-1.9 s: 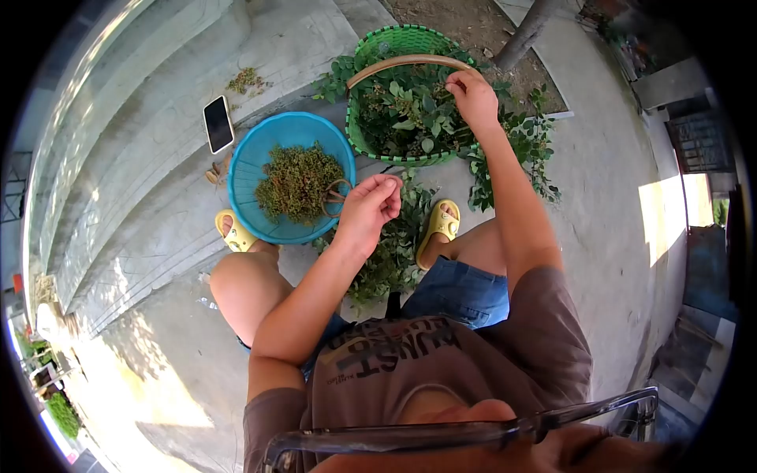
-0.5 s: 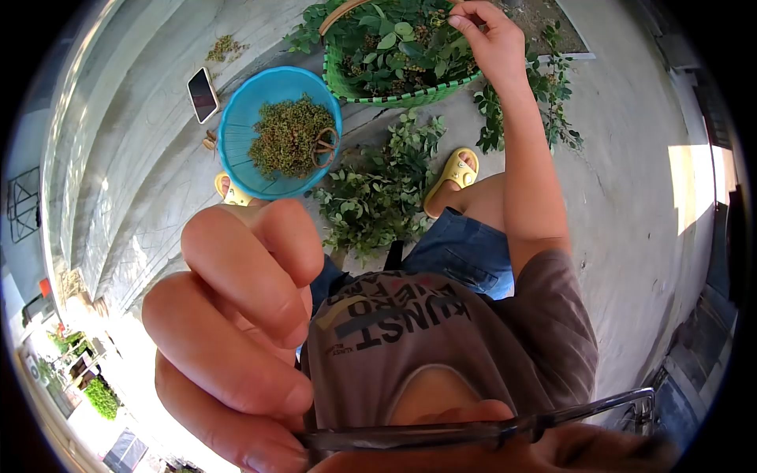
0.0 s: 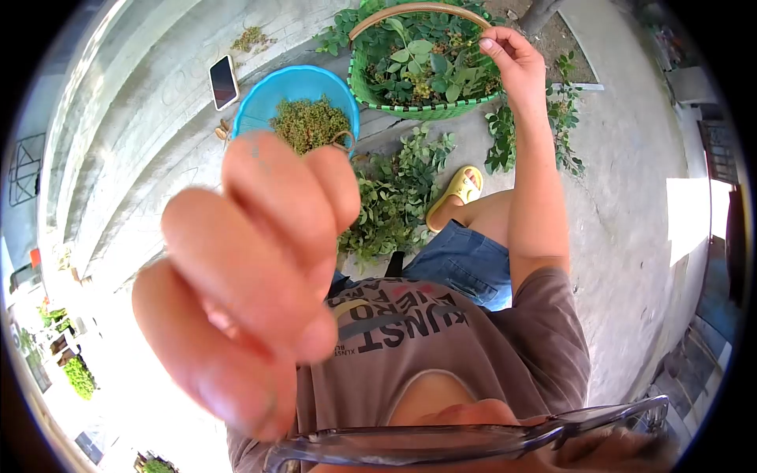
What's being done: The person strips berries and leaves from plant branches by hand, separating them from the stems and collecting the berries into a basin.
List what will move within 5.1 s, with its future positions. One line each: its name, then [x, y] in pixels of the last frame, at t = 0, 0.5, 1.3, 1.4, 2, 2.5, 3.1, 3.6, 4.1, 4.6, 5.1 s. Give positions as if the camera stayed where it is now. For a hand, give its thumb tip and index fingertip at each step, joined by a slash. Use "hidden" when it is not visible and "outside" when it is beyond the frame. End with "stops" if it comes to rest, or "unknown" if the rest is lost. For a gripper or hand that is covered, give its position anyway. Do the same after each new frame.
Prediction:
leafy sprig with berries: [464, 69] [410, 101] [383, 141] [382, 141] [374, 140] [353, 147] [313, 147] [336, 155] [340, 164] [340, 161] [314, 154]
left hand: [299, 411]/[276, 437] [393, 80]/[390, 69] [359, 84]/[360, 82] [329, 88]/[331, 84] [366, 116]/[361, 108] [349, 116]/[347, 112] [297, 118]/[303, 116] [307, 133]/[317, 134] [310, 140]/[321, 141] [317, 127]/[319, 130] [288, 123]/[293, 123]
right hand: [483, 42]/[484, 35] [434, 61]/[435, 56] [405, 85]/[401, 82] [408, 84]/[405, 82] [373, 96]/[371, 93] [359, 101]/[355, 90] [357, 78]/[352, 83] [342, 128]/[336, 114] [343, 133]/[341, 128] [340, 130]/[341, 125] [401, 38]/[395, 38]

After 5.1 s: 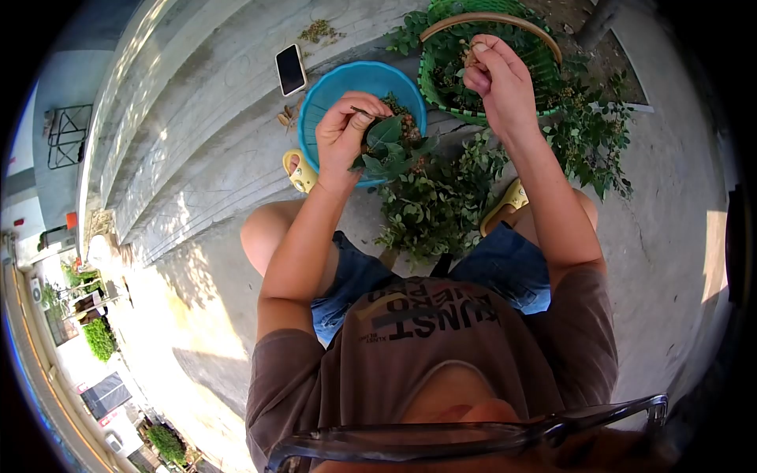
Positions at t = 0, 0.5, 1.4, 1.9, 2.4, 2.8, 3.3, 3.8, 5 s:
leafy sprig with berries: [395, 144] [378, 124] [437, 113] [466, 102] [448, 112] [437, 122] [436, 136] [438, 141] [439, 133]
left hand: [374, 113]/[377, 114] [345, 99]/[352, 98] [395, 97]/[396, 103] [391, 119]/[395, 117] [425, 129]/[429, 115] [434, 141]/[431, 130] [432, 153]/[432, 141] [420, 149]/[420, 141] [419, 148]/[419, 139]
right hand: [478, 49]/[473, 48] [381, 97]/[376, 85] [475, 119]/[471, 99] [510, 102]/[511, 84] [493, 104]/[490, 92] [482, 108]/[481, 97] [465, 143]/[457, 114] [476, 134]/[466, 116] [469, 122]/[467, 108]

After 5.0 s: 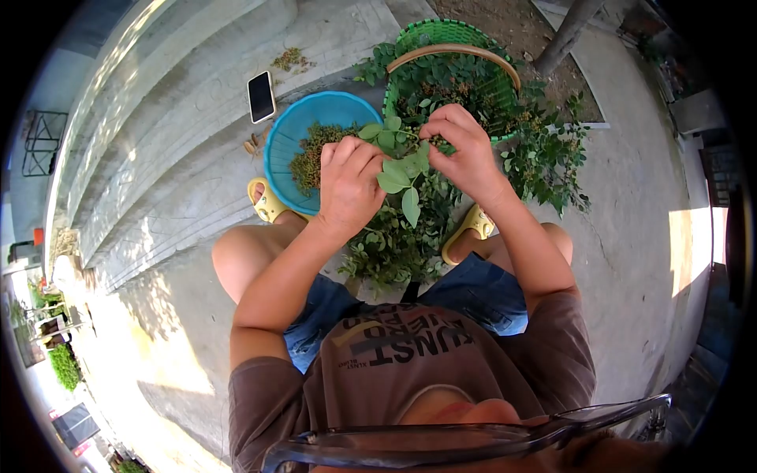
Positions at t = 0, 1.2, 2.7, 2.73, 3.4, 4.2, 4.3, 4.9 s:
leafy sprig with berries: [405, 157] [357, 144] [368, 197] [367, 198] [373, 199] [363, 179] [363, 180] [374, 179]
small berry cluster: hidden [452, 89] hidden hidden [406, 104] hidden hidden hidden
left hand: [385, 172]/[386, 163] [358, 158]/[356, 147] [358, 207]/[371, 192] [358, 209]/[371, 194] [363, 205]/[366, 205] [371, 187]/[365, 186] [372, 187]/[368, 185] [381, 191]/[380, 186]
right hand: [431, 147]/[431, 134] [466, 85]/[463, 79] [394, 177]/[392, 172] [395, 180]/[392, 175] [401, 115]/[394, 100] [383, 179]/[381, 167] [381, 178]/[381, 168] [389, 180]/[390, 174]

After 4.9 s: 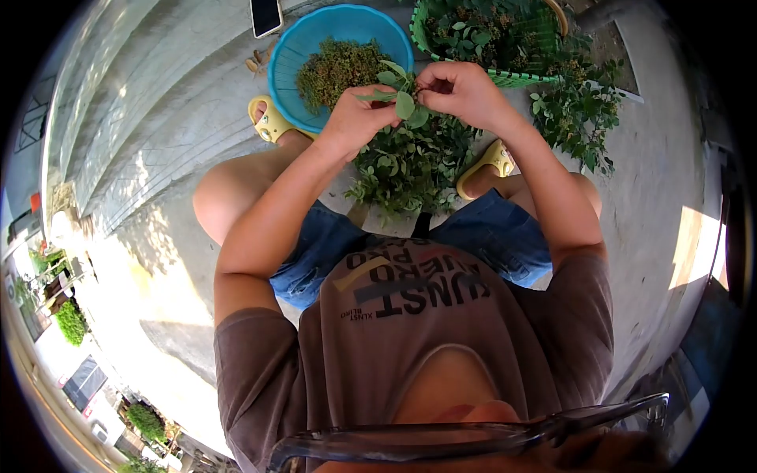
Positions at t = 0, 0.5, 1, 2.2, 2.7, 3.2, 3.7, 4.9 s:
leafy sprig with berries: [401, 95] [402, 90] [409, 89] [417, 97] [419, 98] [413, 94] [419, 92] hidden
left hand: [410, 110]/[408, 104] [411, 100]/[409, 102] [415, 104]/[411, 105] [422, 109]/[422, 103] [423, 112]/[423, 109] [424, 105]/[422, 108] [426, 104]/[419, 101] [424, 89]/[428, 94]
right hand: [420, 98]/[421, 92] [427, 97]/[428, 86] [432, 96]/[431, 83] [443, 99]/[444, 89] [443, 104]/[442, 94] [440, 106]/[444, 96] [446, 97]/[447, 87] [450, 91]/[441, 86]

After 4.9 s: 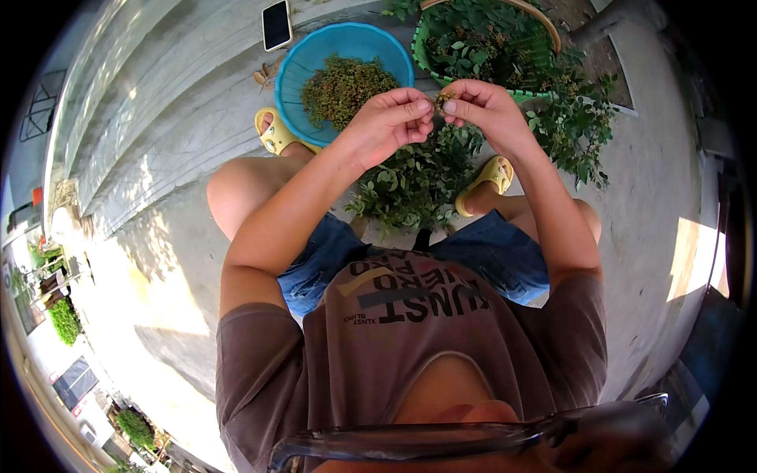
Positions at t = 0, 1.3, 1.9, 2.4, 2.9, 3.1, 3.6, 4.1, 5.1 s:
left hand: [423, 102]/[427, 107] [440, 105]/[439, 104] [437, 105]/[429, 91] [424, 98]/[423, 93] [425, 100]/[417, 95] [427, 101]/[420, 93] [426, 103]/[422, 98] [420, 98]/[422, 98] [420, 102]/[421, 100]

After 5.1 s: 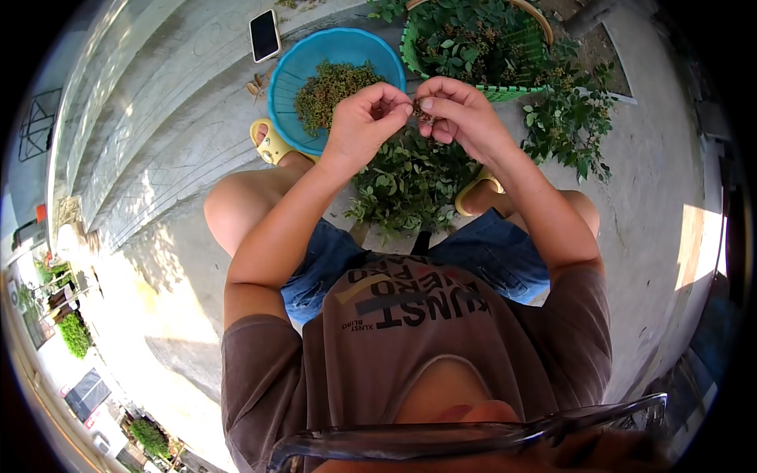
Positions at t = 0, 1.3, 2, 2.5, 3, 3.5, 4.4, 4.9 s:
small berry cluster: [421, 110] [420, 120] [434, 104] [406, 91] [375, 55] hidden hidden hidden
berry-laden twig with leaves: hidden hidden hidden hidden hidden [455, 16] [468, 26] [478, 18]
left hand: [406, 110]/[407, 108] [407, 112]/[412, 111] [400, 124]/[411, 127] [381, 70]/[409, 79] [354, 43]/[376, 39] [348, 6]/[351, 4] [441, 23]/[441, 17] [456, 7]/[456, 4]
right hand: [425, 103]/[420, 101] [426, 120]/[424, 119] [440, 100]/[421, 92] [425, 69]/[400, 67] [425, 22]/[402, 18] [400, 92]/[395, 88] [501, 28]/[498, 24] [498, 22]/[501, 8]

